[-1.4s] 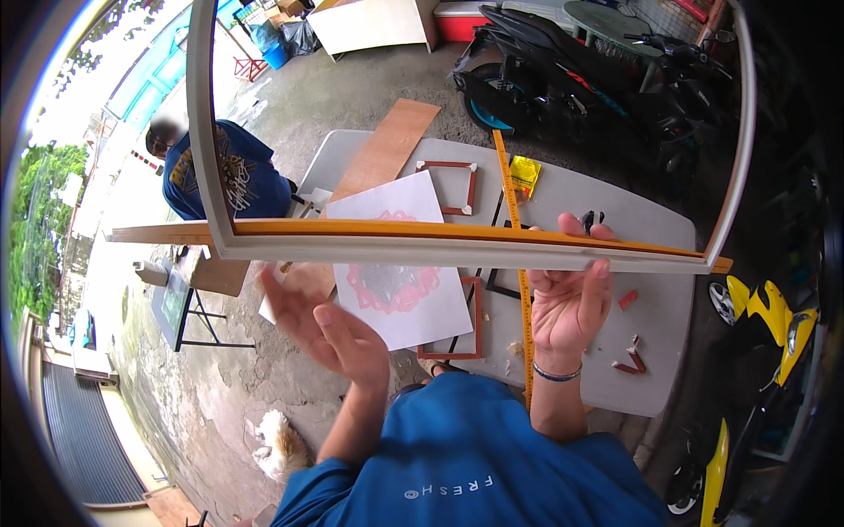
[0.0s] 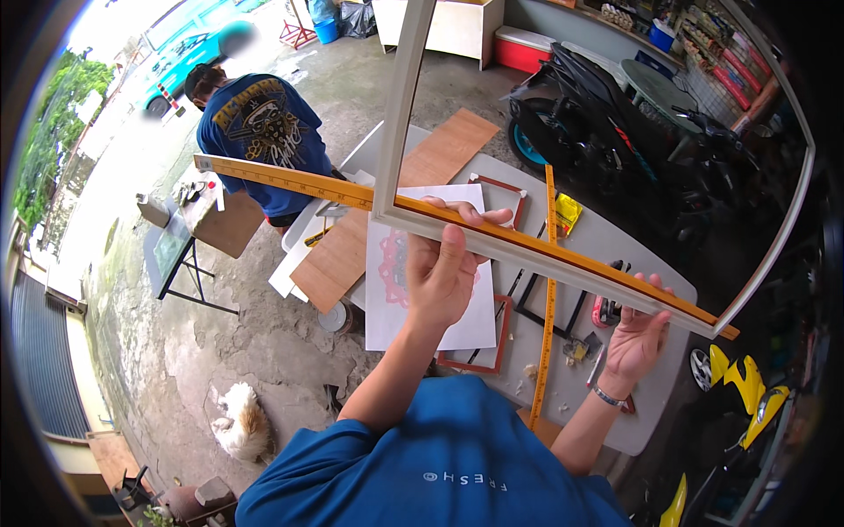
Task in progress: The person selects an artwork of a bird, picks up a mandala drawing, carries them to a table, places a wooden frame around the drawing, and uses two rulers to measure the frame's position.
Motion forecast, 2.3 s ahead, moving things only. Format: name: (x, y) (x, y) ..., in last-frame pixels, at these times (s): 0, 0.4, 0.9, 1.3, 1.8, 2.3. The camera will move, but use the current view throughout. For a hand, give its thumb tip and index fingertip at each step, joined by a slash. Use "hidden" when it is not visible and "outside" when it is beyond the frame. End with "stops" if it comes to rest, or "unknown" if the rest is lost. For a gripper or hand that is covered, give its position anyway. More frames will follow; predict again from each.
large white picture frame: (600, 125) (599, 139) (638, 170) (642, 182) (632, 196) (621, 187)
long orange-yellow ruler: (481, 228) (492, 234) (590, 273) (596, 280) (592, 266) (570, 258)
small black and red hand tool: (609, 298) (612, 290) (653, 283) (657, 287) (640, 296) (631, 295)
left hand: (452, 230)/(448, 201) (448, 227)/(450, 205) (430, 205)/(445, 194) (433, 204)/(448, 200) (443, 188)/(455, 194) (445, 192)/(457, 194)
right hand: (671, 317)/(667, 287) (666, 322)/(665, 294) (668, 334)/(670, 304) (664, 336)/(665, 308) (670, 323)/(670, 304) (675, 322)/(666, 305)

